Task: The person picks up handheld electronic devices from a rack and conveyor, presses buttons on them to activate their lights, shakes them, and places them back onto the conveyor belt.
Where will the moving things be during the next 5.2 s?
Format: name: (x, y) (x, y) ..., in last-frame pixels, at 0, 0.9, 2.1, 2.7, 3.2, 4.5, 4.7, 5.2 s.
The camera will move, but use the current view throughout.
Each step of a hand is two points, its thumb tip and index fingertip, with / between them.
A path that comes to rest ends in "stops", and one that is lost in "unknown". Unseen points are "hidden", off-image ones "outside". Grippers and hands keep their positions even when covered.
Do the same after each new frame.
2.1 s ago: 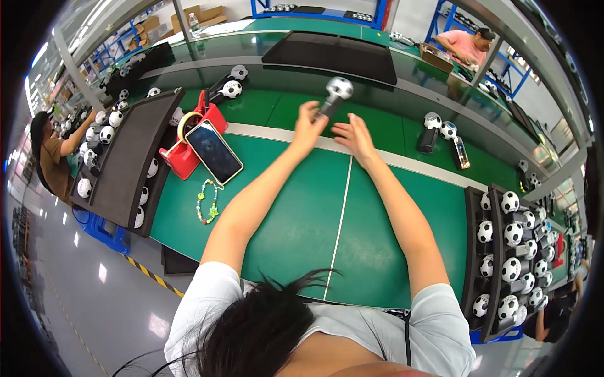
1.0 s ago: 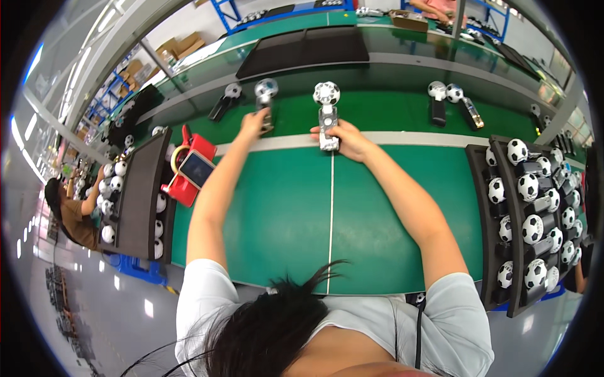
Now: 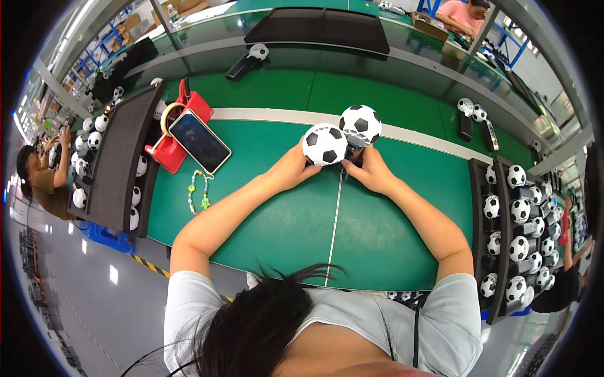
soccer-ball handheld device: (358, 135) (348, 137) (345, 140) (344, 139) (345, 142) (482, 113) (438, 91) (421, 93)
soccer-ball handheld device with blue disc: (324, 147) (313, 123) (316, 122) (313, 119) (315, 125) (414, 78) (299, 62) (381, 97)
left hand: (318, 163)/(325, 151) (319, 152)/(310, 121) (323, 154)/(311, 123) (323, 150)/(311, 122) (324, 153)/(313, 125) (272, 56)/(262, 54) (295, 58)/(289, 58) (266, 75)/(253, 76)
right hand: (343, 163)/(349, 142) (342, 163)/(347, 133) (341, 167)/(345, 137) (341, 166)/(344, 137) (338, 165)/(342, 141) (461, 88)/(443, 88) (424, 78)/(411, 84) (409, 105)/(414, 90)

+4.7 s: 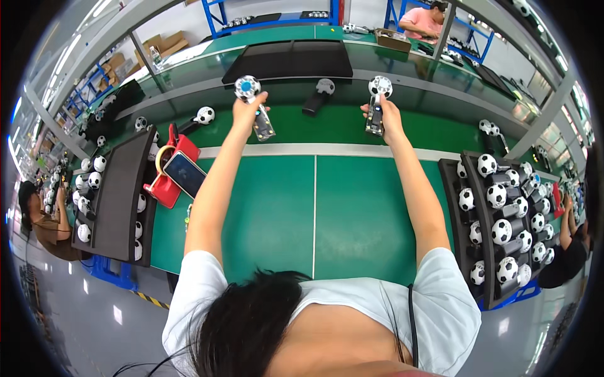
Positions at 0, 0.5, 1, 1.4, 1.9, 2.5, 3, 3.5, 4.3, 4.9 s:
soccer-ball handheld device: (377, 105) (373, 108) (408, 130) stops
soccer-ball handheld device with blue disc: (255, 107) (318, 123) stops
soccer-ball handheld device: (319, 96) (319, 96) (319, 96) (350, 91) (363, 111) (308, 164) stops
soccer-ball handheld device: (196, 119) (196, 119) (213, 116) (224, 114) (262, 113) (285, 163) stops
left hand: (266, 95)/(261, 94) (244, 111)/(233, 113) (195, 135)/(193, 129) (211, 124)/(207, 117) (254, 119)/(261, 124) (297, 176)/(296, 156) stops
right hand: (382, 93)/(373, 101) (374, 120)/(379, 105) (362, 109)/(367, 99) (335, 112)/(358, 93) (359, 117)/(348, 115) (319, 176)/(311, 161) (318, 177)/(310, 160) stops

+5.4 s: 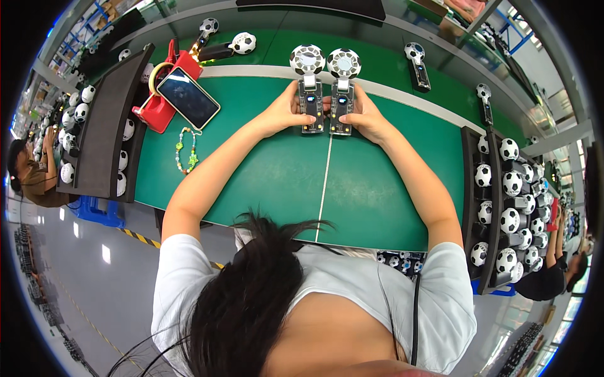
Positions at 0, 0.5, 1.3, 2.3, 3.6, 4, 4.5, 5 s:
soccer-ball handheld device: (342, 91) (567, 202) (372, 68) (405, 55) stops
soccer-ball handheld device: (310, 89) (36, 195) (92, 152) (355, 3) (489, 36) (398, 18) (363, 37) (363, 37)
soccer-ball handheld device with blue disc: (229, 48) (229, 48) (229, 48) (229, 48) (328, 52) (293, 64) (268, 84) (295, 81)
soccer-ball handheld device with blue disc: (204, 36) (204, 36) (204, 36) (204, 36) (204, 36) (204, 36) (204, 36) (270, 22)
right hand: (341, 117)/(337, 84) (577, 233)/(579, 180) (376, 89)/(381, 77) (332, 57)/(339, 20) (514, 59)/(498, 43) (379, 20)/(389, 19) (334, 44)/(348, 33) (312, 55)/(318, 50)

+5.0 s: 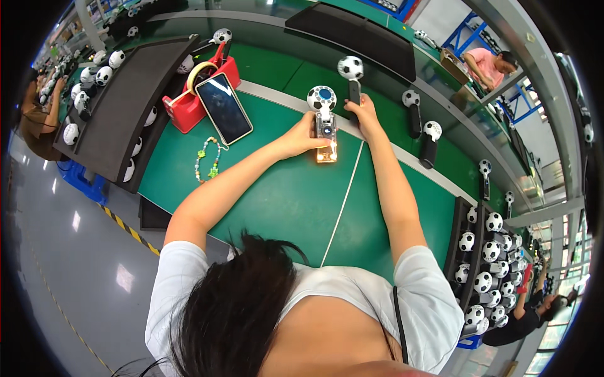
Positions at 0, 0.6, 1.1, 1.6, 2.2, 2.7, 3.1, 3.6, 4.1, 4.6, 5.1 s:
soccer-ball handheld device with blue disc: (325, 123) (332, 131) (331, 133) (330, 132) (333, 133) (335, 134) (335, 136) (335, 137) (340, 137) (81, 76) (306, 235)
soccer-ball handheld device with blue disc: (353, 85) (366, 148) (358, 149) (357, 146) (359, 146) (359, 146) (358, 145) (356, 145) (358, 144) (556, 302) (526, 313)
left hand: (327, 142)/(324, 118) (327, 148)/(329, 120) (330, 152)/(329, 122) (328, 152)/(327, 122) (326, 152)/(329, 122) (326, 152)/(329, 124) (326, 152)/(327, 124) (327, 153)/(329, 123) (328, 155)/(332, 123) (81, 61)/(88, 38) (262, 218)/(248, 190)
right hand: (344, 101)/(350, 97) (351, 150)/(351, 135) (348, 163)/(354, 135) (346, 163)/(352, 134) (345, 160)/(352, 133) (345, 163)/(351, 133) (345, 162)/(352, 133) (346, 162)/(352, 132) (347, 165)/(354, 132) (543, 295)/(545, 283) (542, 311)/(544, 307)

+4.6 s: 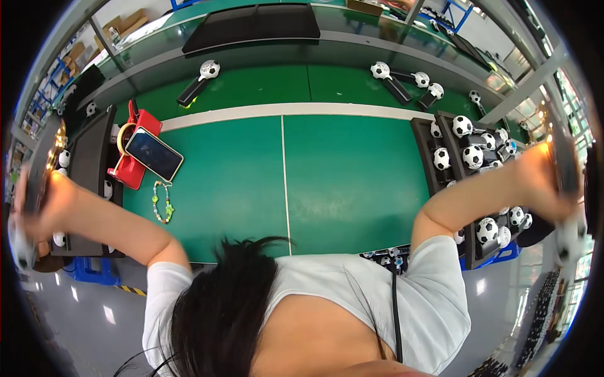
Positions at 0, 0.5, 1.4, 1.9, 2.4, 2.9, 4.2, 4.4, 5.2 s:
soccer-ball handheld device with blue disc: (40, 184) (114, 213) (300, 64) (313, 66) stops
soccer-ball handheld device with blue disc: (563, 184) (533, 213) (366, 64) stops
soccer-ball handheld device: (199, 83) (199, 83) (199, 83) (254, 64) (252, 71) (243, 110) (244, 118) stops
soccer-ball handheld device: (412, 78) (412, 78) (412, 78) (439, 80) (394, 34) (278, 100) (275, 111) stops
left hand: (37, 174)/(34, 157) (142, 217)/(116, 202) (283, 82)/(274, 76) (245, 87)/(231, 81) (245, 85)/(250, 88) (266, 127)/(260, 105) (262, 132)/(259, 108) stops
right hand: (540, 181)/(535, 164) (554, 202)/(554, 195) (417, 74)/(429, 78) (420, 76)/(435, 81) (403, 41)/(393, 38) (283, 106)/(279, 97) unknown

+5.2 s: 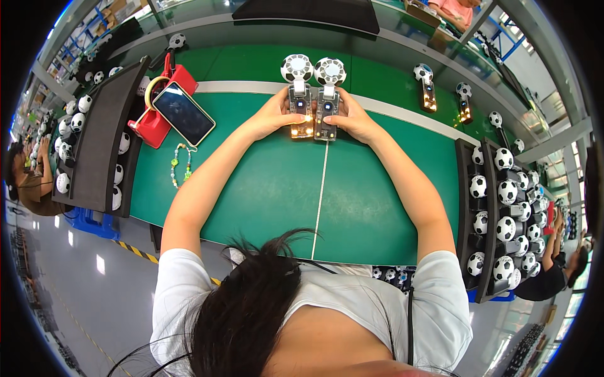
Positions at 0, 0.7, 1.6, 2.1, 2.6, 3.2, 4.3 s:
soccer-ball handheld device: (299, 96) (300, 96) (293, 101) (41, 221) (29, 258) (263, 53) (326, 47)
soccer-ball handheld device: (327, 99) (328, 99) (328, 101) (558, 224) (578, 260) (473, 71) (393, 68)
soccer-ball handheld device: (174, 44) (174, 44) (174, 44) (174, 44) (174, 44) (174, 44) (266, 25)
left hand: (305, 118)/(306, 89) (306, 117)/(304, 89) (300, 111)/(304, 96) (28, 210)/(27, 202) (175, 203)/(163, 194) (280, 40)/(277, 44) (262, 50)/(254, 43)
right hand: (326, 119)/(324, 90) (325, 121)/(323, 89) (330, 105)/(325, 91) (563, 237)/(563, 196) unknown

